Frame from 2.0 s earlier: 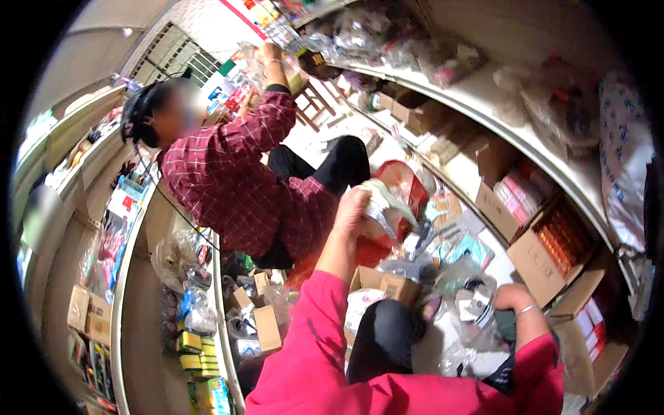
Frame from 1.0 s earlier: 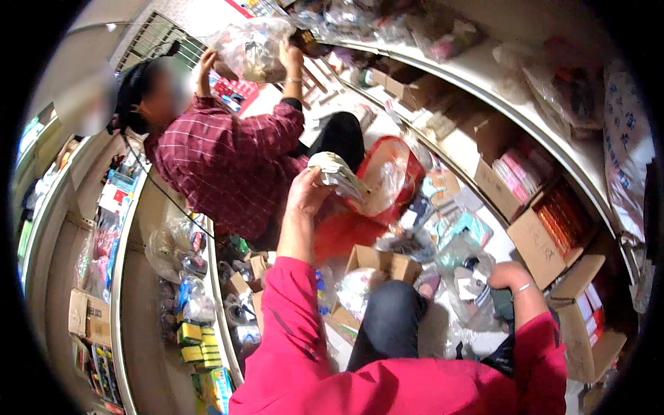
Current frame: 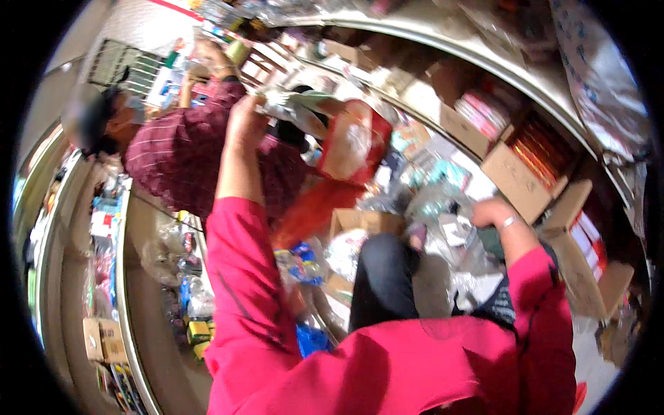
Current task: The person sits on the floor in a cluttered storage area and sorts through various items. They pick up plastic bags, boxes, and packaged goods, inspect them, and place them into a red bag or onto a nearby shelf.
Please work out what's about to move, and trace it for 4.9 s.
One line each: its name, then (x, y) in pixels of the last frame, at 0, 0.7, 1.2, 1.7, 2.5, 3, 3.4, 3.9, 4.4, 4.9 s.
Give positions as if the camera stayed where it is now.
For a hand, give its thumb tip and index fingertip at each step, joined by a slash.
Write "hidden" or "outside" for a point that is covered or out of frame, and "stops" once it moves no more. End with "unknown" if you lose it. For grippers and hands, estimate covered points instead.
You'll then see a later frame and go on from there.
pale green and white sock bundle: (294, 108) (352, 145) (404, 150) (415, 153) (418, 202) (402, 189) (378, 166) (351, 133) (357, 155) (340, 140)
pastel blue and green socks with card label: (408, 138) (408, 138) (408, 138) (405, 137) (418, 182) (408, 172) (367, 137) (349, 114) (355, 127) (332, 123)
dark green socks: (491, 241) (497, 252) hidden hidden hidden hidden (488, 263) (481, 254) (480, 254) (478, 248)
left hand: (259, 99)/(265, 95) (334, 138)/(340, 133) (398, 142)/(396, 141) (408, 144)/(402, 140) (415, 193)/(410, 190) (400, 185)/(403, 177) (364, 164)/(363, 146) (334, 142)/(333, 127) (349, 142)/(347, 128) (321, 140)/(321, 128)
right hand: (477, 222)/(478, 218) (484, 231)/(490, 230) (493, 249)/(499, 249) (498, 245)/(504, 245) (491, 250)/(494, 249) (483, 254)/(488, 252) (474, 245)/(480, 244) (463, 236)/(467, 233) stops

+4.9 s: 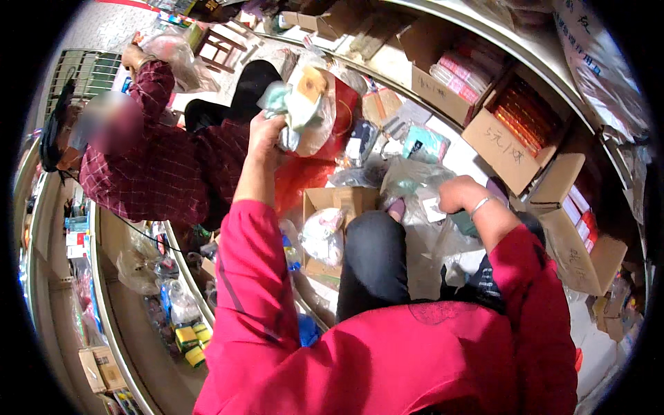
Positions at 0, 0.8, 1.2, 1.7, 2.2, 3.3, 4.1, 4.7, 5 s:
pale green and white sock bundle: (301, 112) (292, 109) (263, 74) (245, 65) (206, 61) (128, 70) (138, 59) (226, 81) hidden
pastel blue and green socks with card label: (290, 93) (272, 72) (237, 55) (212, 44) (169, 42) (109, 66) (125, 54) hidden hidden
left hand: (279, 114)/(279, 100) (273, 97)/(276, 87) (232, 73)/(229, 62) (210, 63)/(205, 52) (172, 64)/(168, 52) (99, 73)/(93, 75) (139, 57)/(132, 58) (218, 58)/(222, 47) (219, 59)/(219, 47)
right hand: (449, 205)/(449, 203) (454, 206)/(457, 202) (447, 205)/(451, 199) (451, 202)/(452, 196) (453, 202)/(455, 197) (448, 205)/(451, 200) (458, 212)/(464, 208) stops

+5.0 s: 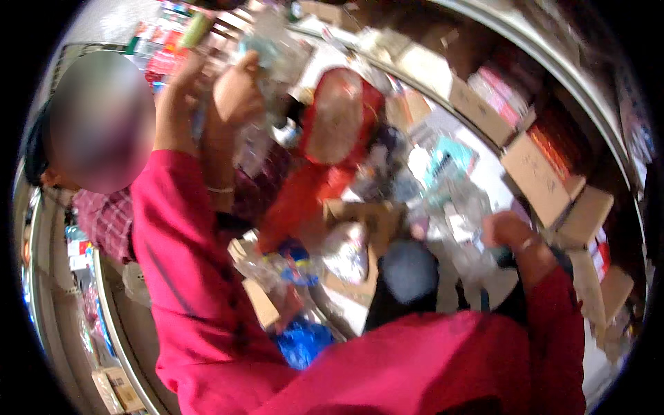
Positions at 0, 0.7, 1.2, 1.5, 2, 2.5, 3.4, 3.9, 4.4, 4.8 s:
clear plastic bag of socks: (456, 223) (453, 230) (461, 227) (461, 231) (479, 231) (464, 225) (454, 230) stops
packet of navy and grey socks: (371, 155) (371, 154) (370, 148) (378, 145) (411, 214) (467, 211) hidden hidden hidden hidden
white socks with label: hidden (401, 146) (401, 146) (401, 146) (401, 146) (401, 146) (397, 156) (405, 143) (361, 126) (328, 126)
left hand: (212, 73)/(212, 57) (370, 173)/(357, 164) (371, 158)/(356, 144) (353, 149)/(363, 147) (388, 204)/(405, 204) (420, 199)/(418, 205) (398, 161)/(386, 152) (401, 146)/(403, 136) (359, 135)/(351, 123) (325, 136)/(323, 127)
right hand: (484, 241)/(488, 235) (504, 256)/(509, 253) (509, 240)/(516, 238) (513, 240)/(518, 236) (514, 228)/(519, 228) (513, 243)/(518, 242) (512, 250)/(515, 248) (511, 248)/(514, 242) (506, 253)/(513, 248) (504, 250)/(511, 251)

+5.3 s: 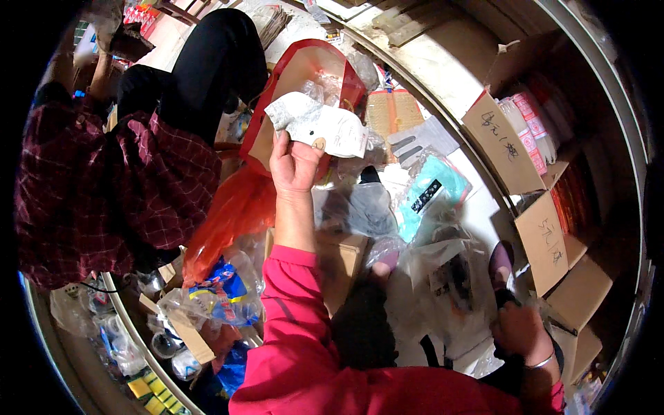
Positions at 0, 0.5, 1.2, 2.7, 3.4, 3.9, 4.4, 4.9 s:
clear plastic bag of socks: (444, 285) (451, 278) (466, 298) (479, 285) (476, 285) stops
dark green socks: hidden hidden (509, 324) (524, 351) (519, 346) stops
packet of navy and grey socks: hidden (460, 271) (480, 291) hidden hidden hidden hidden hidden
white socks with label: (316, 124) (342, 147) (411, 275) hidden hidden hidden hidden hidden
grey plastic bag of dark socks: (355, 209) (355, 209) (355, 209) (355, 209) (360, 207) (372, 208) (404, 167) (402, 191)
left hand: (280, 131)/(291, 111) (300, 152)/(316, 125) (444, 272)/(448, 253) (437, 222)/(436, 222) (336, 211)/(314, 192) (357, 209)/(363, 183) (375, 174)/(373, 159) (398, 228)/(403, 216)
right hand: (498, 330)/(508, 326) (503, 306)/(508, 304) (510, 298)/(510, 291) (525, 316)/(530, 315) (523, 319)/(527, 317) (522, 321)/(526, 315) stops

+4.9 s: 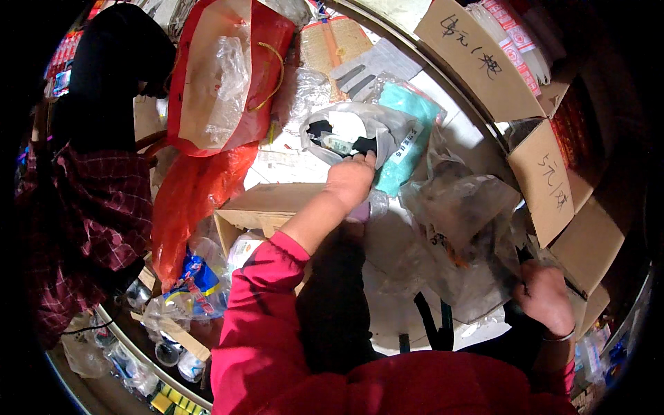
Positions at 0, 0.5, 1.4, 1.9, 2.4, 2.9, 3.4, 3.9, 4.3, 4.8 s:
clear plastic bag of socks: (462, 237) (462, 238) (461, 235) (461, 233) (470, 227) (476, 249) (480, 236) (463, 237) (466, 234) (466, 229)
dark green socks: (519, 314) (519, 315) (519, 316) (520, 316) (517, 311) (518, 292) (518, 295) (515, 312) (517, 305) (519, 306)
packet of navy and grey socks: hidden hidden hidden hidden (476, 217) (487, 237) (494, 235) (473, 224) (477, 220) (475, 214)
white socks with label: hidden hidden hidden hidden hidden (444, 214) (429, 276) (348, 139) (350, 130) (352, 120)
grey plastic bag of dark socks: (355, 133) (360, 127) (354, 134) (355, 130) (368, 136) (359, 139) (359, 139) (367, 137) (370, 127) (352, 119)
left hand: (362, 175)/(366, 161) (332, 135)/(335, 113) (350, 164)/(356, 152) (321, 132)/(315, 102) (335, 162)/(343, 140) (434, 223)/(436, 202) (425, 261)/(430, 245) (340, 130)/(340, 126) (358, 118)/(351, 98) (352, 151)/(340, 123)

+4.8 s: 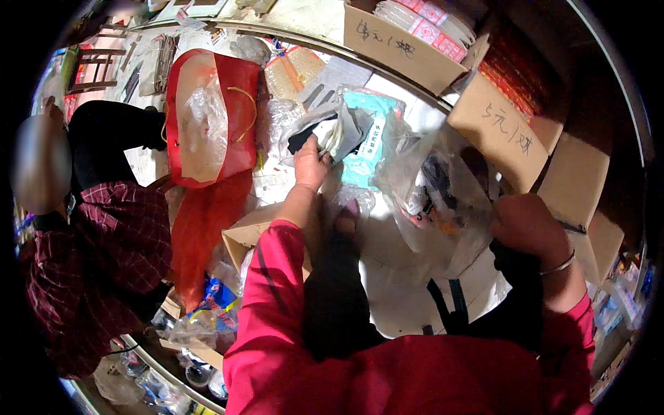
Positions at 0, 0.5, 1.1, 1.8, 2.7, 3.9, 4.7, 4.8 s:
clear plastic bag of socks: (436, 197) (435, 200) (430, 226) (408, 208) (419, 213) (446, 207) (444, 167) (445, 159)
dark green socks: (510, 257) (514, 261) (478, 244) (467, 244) (471, 242) (500, 233) (501, 246) (499, 244)
packet of navy and grey socks: (440, 182) hidden hidden hidden hidden (462, 204) hidden hidden
grey plastic bag of dark socks: (325, 132) (334, 129) (250, 74) hidden hidden hidden hidden hidden
left hand: (332, 159)/(316, 138) (321, 134)/(313, 121) (231, 89)/(217, 72) unknown
right hand: (502, 222)/(507, 222) (502, 227)/(509, 228) (466, 218)/(468, 208) (454, 222)/(450, 216) (458, 217)/(452, 211) (499, 200)/(492, 193) (484, 205)/(490, 200) (483, 203)/(489, 200)

